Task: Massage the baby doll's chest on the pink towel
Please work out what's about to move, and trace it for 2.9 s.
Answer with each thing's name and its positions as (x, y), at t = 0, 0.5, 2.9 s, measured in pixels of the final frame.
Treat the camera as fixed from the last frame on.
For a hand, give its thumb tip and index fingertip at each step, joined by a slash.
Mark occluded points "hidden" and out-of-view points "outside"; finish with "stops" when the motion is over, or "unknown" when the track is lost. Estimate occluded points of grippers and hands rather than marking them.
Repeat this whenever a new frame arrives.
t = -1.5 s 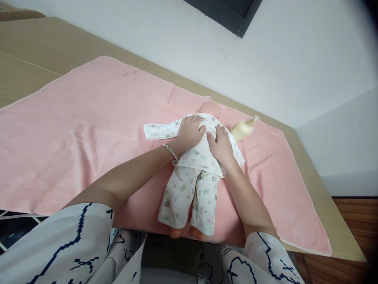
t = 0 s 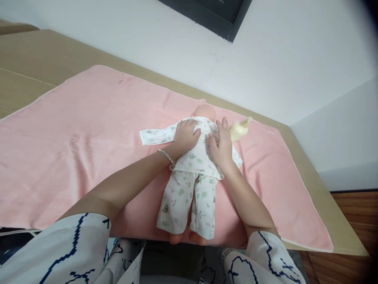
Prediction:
baby doll in white patterned pajamas: (196, 164) (196, 164) (218, 162)
left hand: (198, 129)/(199, 124) (198, 129)/(199, 124) (203, 101)/(223, 105)
right hand: (209, 135)/(214, 121) (202, 138)/(205, 124) (199, 143)/(210, 105)

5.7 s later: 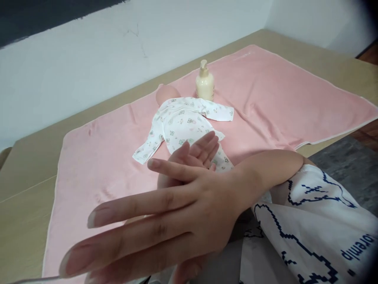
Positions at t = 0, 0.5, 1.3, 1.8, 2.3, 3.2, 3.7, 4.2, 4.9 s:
baby doll in white patterned pajamas: (190, 133) (190, 133) (192, 139) stops
left hand: (193, 138)/(216, 131) (113, 120)/(142, 104) (161, 115)/(167, 113) (162, 116)/(168, 114) (165, 120)/(167, 113) (175, 113)/(173, 110) (174, 115)/(171, 110) (177, 117)/(179, 118) (173, 115)/(170, 108)
right hand: outside (142, 197)/(123, 158) (173, 117)/(165, 112) (172, 122)/(164, 117) (174, 120)/(169, 112) (179, 112)/(177, 112) (176, 116)/(177, 115) (179, 109)/(177, 106) (178, 112)/(175, 104)

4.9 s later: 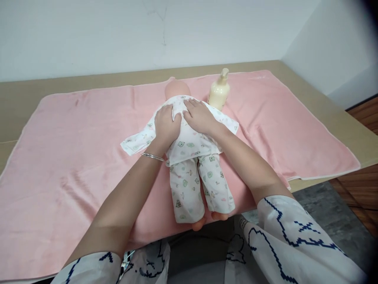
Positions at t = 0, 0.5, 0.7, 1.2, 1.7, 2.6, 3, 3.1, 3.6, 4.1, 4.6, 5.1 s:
left hand: (179, 112)/(176, 105) (179, 113)/(176, 105) (178, 113)/(175, 105) (177, 114)/(174, 105) (176, 115)/(174, 106) (177, 115)/(175, 107) (178, 115)/(177, 108) (179, 115)/(177, 108) (181, 114)/(179, 107) (177, 112)/(173, 104) (178, 113)/(175, 106) (180, 117)/(184, 114)
right hand: (185, 111)/(183, 101) (184, 110)/(182, 101) (184, 111)/(181, 101) (183, 111)/(181, 101) (183, 111)/(181, 102) (184, 113)/(179, 103) (183, 112)/(180, 105) (182, 111)/(181, 105) (182, 108)/(186, 108) (182, 109)/(183, 99) (182, 109)/(180, 99) (184, 113)/(179, 109)

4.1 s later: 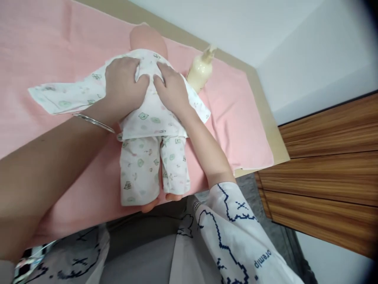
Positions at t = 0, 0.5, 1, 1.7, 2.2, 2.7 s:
baby doll in white patterned pajamas: (151, 115) (155, 122) (155, 128) (157, 126) (149, 128) (152, 127)
left hand: (144, 77)/(141, 64) (145, 78)/(142, 69) (146, 84)/(153, 83) (150, 85)/(154, 80) (143, 80)/(146, 70) (144, 81)/(148, 69)
right hand: (152, 76)/(156, 64) (151, 75)/(152, 63) (154, 81)/(147, 74) (157, 77)/(150, 74) (153, 83)/(153, 74) (155, 83)/(156, 67)

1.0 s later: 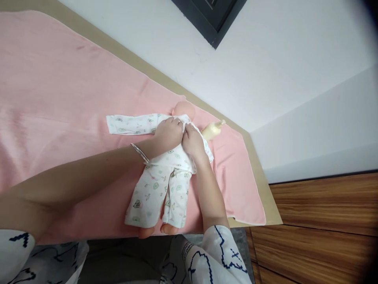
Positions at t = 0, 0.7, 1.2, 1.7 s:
left hand: (180, 130)/(183, 130) (182, 132)/(184, 128) (179, 127)/(181, 122) (179, 128)/(183, 121)

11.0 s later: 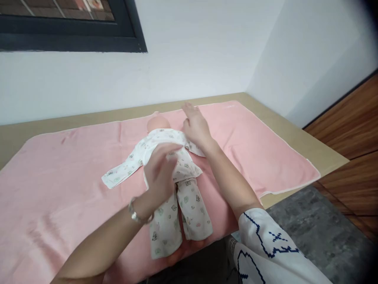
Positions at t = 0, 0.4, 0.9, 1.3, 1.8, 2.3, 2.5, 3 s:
left hand: (170, 148)/(175, 148) (172, 114)/(183, 113) (154, 131)/(171, 127) (129, 130)/(151, 123) (131, 132)/(148, 122) unknown
right hand: (187, 119)/(177, 105) (192, 121)/(184, 110) (182, 125)/(176, 112) (132, 172)/(132, 142) (141, 160)/(135, 129) (136, 165)/(126, 131) (127, 174)/(121, 133) (120, 182)/(125, 147)

